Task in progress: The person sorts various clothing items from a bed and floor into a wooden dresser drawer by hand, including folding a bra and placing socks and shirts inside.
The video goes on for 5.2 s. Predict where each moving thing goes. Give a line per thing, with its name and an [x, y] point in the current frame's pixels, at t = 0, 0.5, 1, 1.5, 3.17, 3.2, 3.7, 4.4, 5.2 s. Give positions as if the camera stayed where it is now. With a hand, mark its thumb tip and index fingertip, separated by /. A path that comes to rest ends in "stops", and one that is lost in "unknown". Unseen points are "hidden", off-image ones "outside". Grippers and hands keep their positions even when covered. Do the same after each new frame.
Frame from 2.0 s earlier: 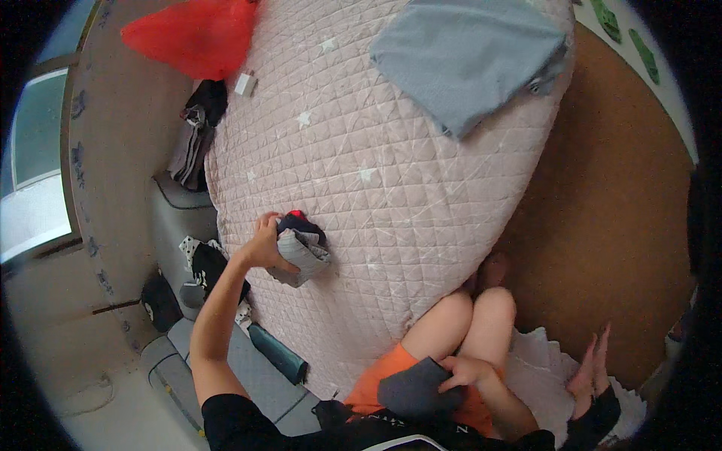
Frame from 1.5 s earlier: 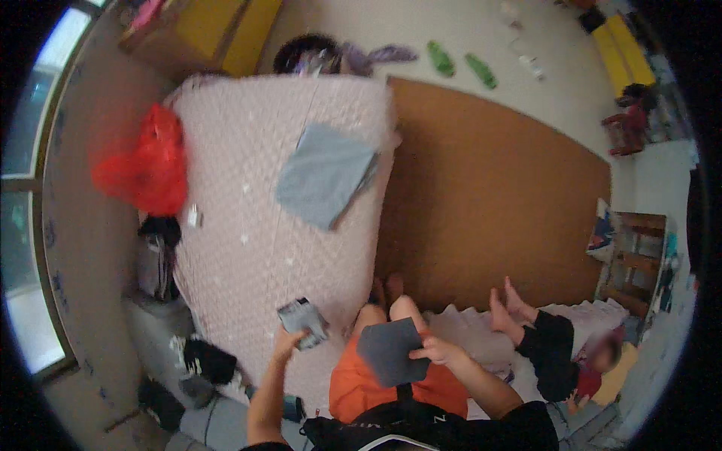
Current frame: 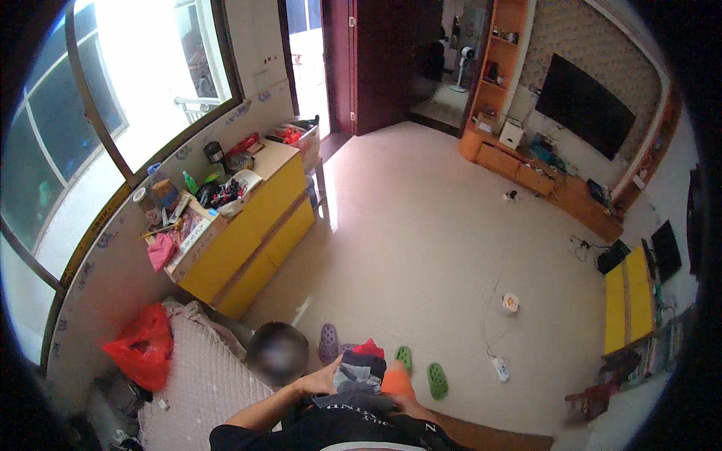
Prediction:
stack of folded grey, navy and red underwear: [361, 370] [354, 262] [303, 171] [297, 159] [428, 116] [432, 116] [472, 116] [476, 157] [449, 157]
dark grey bra: [357, 403] [367, 279] [313, 178] hidden [431, 104] [435, 105] [478, 104] [480, 143] [457, 151]
wooden drawer: [500, 161] [500, 161] [500, 161] [500, 161] [500, 161] [500, 161] [500, 161] [491, 159] [486, 165]
left hand: [345, 400]/[354, 353] [357, 285]/[356, 276] [313, 185]/[311, 182] [305, 160]/[296, 168] [418, 112]/[423, 120] [422, 113]/[427, 120] [469, 110]/[471, 120] [481, 145]/[478, 155] [447, 155]/[446, 159]
right hand: [380, 414]/[372, 403] [406, 254]/[397, 254] [325, 165]/[321, 168] [265, 111]/[264, 97] [430, 184]/[428, 185] [433, 186]/[431, 187] [471, 196]/[470, 196] [491, 161]/[493, 156] [489, 164]/[490, 162]

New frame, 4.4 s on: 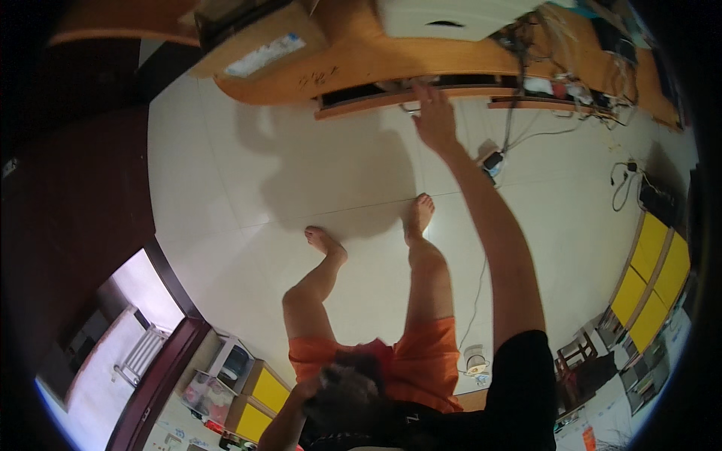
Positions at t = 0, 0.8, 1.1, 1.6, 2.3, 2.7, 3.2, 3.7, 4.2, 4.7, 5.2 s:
stack of folded grey, navy and red underwear: [352, 378] [280, 179] [284, 185] [282, 180] [287, 189] [287, 188] [259, 199] stops
dark grey bra: [338, 412] [281, 203] [296, 216] [323, 215] [330, 221] stops
wooden drawer: [412, 99] [399, 146] [413, 160] stops
beige bra: hidden [397, 120] [397, 120] [397, 120] [397, 120] [397, 120] [397, 120] [447, 116] [463, 121] [439, 109] [334, 137]
black bra with round logo: hidden [360, 120] [360, 120] [360, 120] [360, 120] [360, 120] [360, 120] [341, 130] [342, 137] [364, 117] [394, 178]
left hand: [346, 393]/[353, 368] [271, 193]/[279, 177] [280, 198]/[290, 184] [276, 190]/[281, 175] [284, 198]/[286, 186] [280, 199]/[271, 186] [354, 144]/[343, 105] [333, 131]/[328, 102] [328, 163]/[324, 131] [342, 124]/[331, 116] [339, 159]/[343, 128]
right hand: [414, 114]/[418, 85] [413, 152]/[413, 135] [416, 167]/[417, 149] [365, 211]/[358, 201] [356, 229]/[351, 223] [351, 224]/[344, 217] [394, 128]/[389, 95] [469, 112]/[467, 104] [504, 102]/[514, 108] [483, 131]/[504, 147] [365, 171]/[370, 132]

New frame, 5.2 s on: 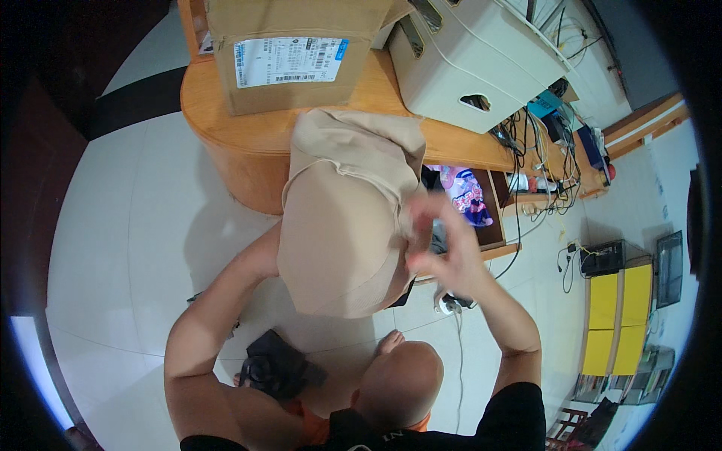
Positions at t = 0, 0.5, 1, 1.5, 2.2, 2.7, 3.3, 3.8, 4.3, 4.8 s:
beige bra: [347, 214] [403, 228] [385, 184] [399, 277] [330, 221] [222, 137] [170, 318] [151, 351] [232, 315] [277, 361]
black bra with round logo: [406, 293] [332, 261] [381, 239] [381, 239] [381, 239] [381, 239] [381, 239] [381, 239] [381, 239] [367, 248]
left hand: [341, 256]/[346, 214] [355, 224]/[365, 195] [384, 211]/[352, 106] [384, 316]/[427, 287] [199, 265]/[177, 218] [75, 270]/[75, 253] [126, 277]/[121, 272] [152, 284]/[165, 275] [203, 347]/[216, 292] [262, 369]/[268, 354]
right hand: [404, 266]/[410, 207] [453, 230]/[446, 210] [418, 248]/[414, 219] [450, 352]/[449, 363] [430, 233]/[440, 193] [318, 64]/[330, 67] [239, 429]/[219, 424] [166, 291]/[159, 278] [240, 237]/[247, 240] [382, 231]/[401, 191]

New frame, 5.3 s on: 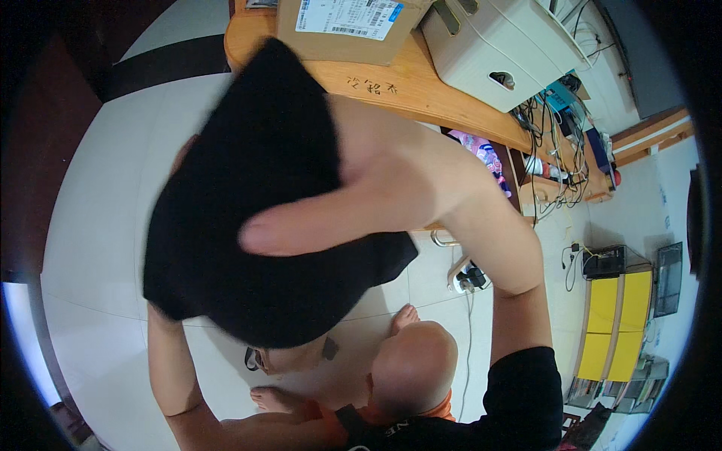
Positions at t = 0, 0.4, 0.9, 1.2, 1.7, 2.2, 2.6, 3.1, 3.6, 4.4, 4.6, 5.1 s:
black bra with round logo: [259, 209] [190, 247] [236, 274] [265, 288] [220, 318] [288, 329] [298, 352] [287, 357] [292, 360] [292, 365] [298, 361] [304, 362]
peach underwear with dark waistband: [386, 142] [386, 142] [386, 142] [386, 142] [386, 142] [386, 142] [386, 142] [386, 142] [391, 146] [389, 150] [430, 155] [291, 265]
left hand: [210, 233]/[192, 182] [117, 213]/[117, 186] [179, 307]/[182, 302] [257, 336]/[243, 254] [193, 329]/[184, 300] [291, 361]/[280, 302] [262, 353]/[269, 338] [265, 348]/[263, 324] [284, 358]/[276, 343] [285, 367]/[277, 345] [290, 376]/[295, 344] [209, 248]/[206, 221]
right hand: [274, 246]/[267, 183] [253, 330]/[236, 290] [279, 294]/[253, 251] [270, 302]/[260, 276] [296, 360]/[272, 329] [281, 307]/[293, 297] [311, 340]/[283, 311] [309, 348]/[299, 331] [408, 163]/[402, 146] [410, 166]/[403, 145] [475, 128]/[457, 120] [330, 236]/[305, 216]

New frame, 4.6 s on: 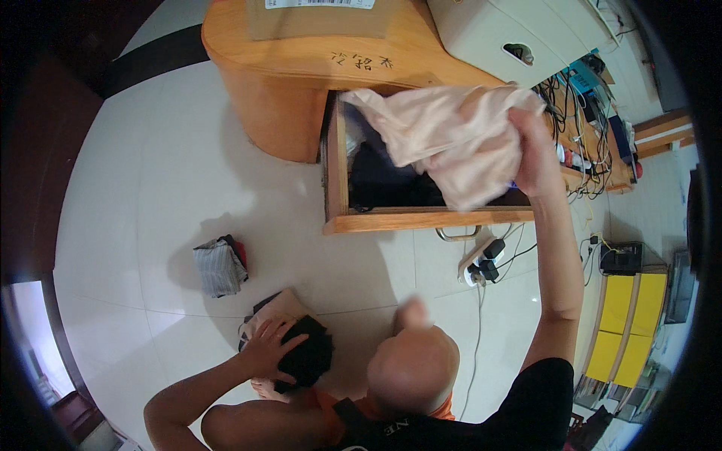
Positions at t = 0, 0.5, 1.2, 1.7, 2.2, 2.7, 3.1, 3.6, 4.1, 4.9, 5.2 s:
black bra with round logo: [302, 352] [298, 366] stops
peach underwear with dark waistband: [451, 138] [276, 269] [282, 241] [232, 225] [205, 273] [206, 247] [208, 267] [246, 278] [228, 279] [240, 300] [236, 278]
left hand: [294, 367]/[300, 335] [181, 253]/[177, 224] [262, 317]/[260, 260] [164, 285]/[158, 261] [100, 278]/[102, 257] [127, 276]/[128, 265] [239, 316]/[227, 281] [221, 293]/[220, 272] [214, 290]/[208, 259] [233, 306]/[248, 286] [240, 307]/[234, 269]
right hand: [507, 107]/[485, 97] [318, 238]/[293, 211] [260, 154]/[243, 172] [313, 111]/[329, 129] [304, 212]/[259, 206] [270, 215]/[297, 210] [216, 283]/[216, 250] [255, 259]/[241, 240] [242, 292]/[233, 264] [264, 370]/[240, 359] [252, 302]/[240, 256]

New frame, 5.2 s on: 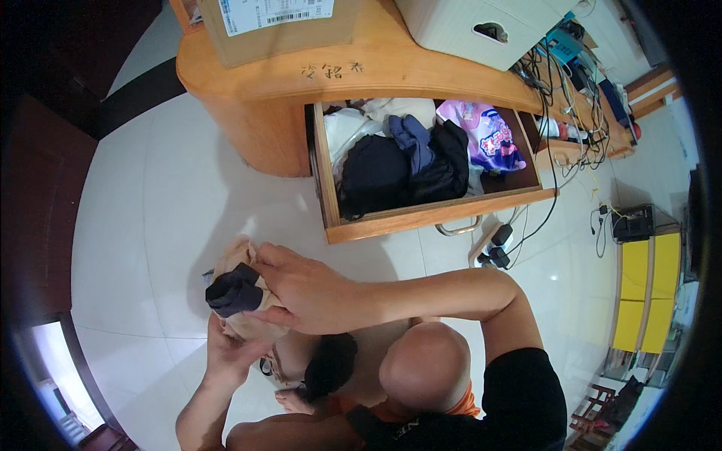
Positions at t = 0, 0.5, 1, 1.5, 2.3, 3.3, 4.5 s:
peach underwear with dark waistband: [243, 299] [359, 346] [355, 343] [355, 340] [346, 334] [344, 328] [340, 330]
navy-black garment with thin straps: [373, 174] [369, 182] [395, 185] [389, 194] [426, 152] [352, 114] [361, 116]
crumpled cream garment: hidden hidden [371, 157] [371, 157] [371, 157] [371, 157] [391, 178]
left hand: [249, 326]/[240, 291] [352, 371]/[358, 330] [348, 371]/[354, 329] [349, 367]/[354, 328] [346, 359]/[343, 322] [343, 352]/[341, 316] [336, 355]/[337, 323]
right hand: [257, 320]/[242, 279] [400, 188]/[360, 157] [446, 189]/[421, 170] [444, 186]/[420, 175] [479, 157]/[461, 120] [359, 69]/[366, 64] [399, 171]/[386, 167]

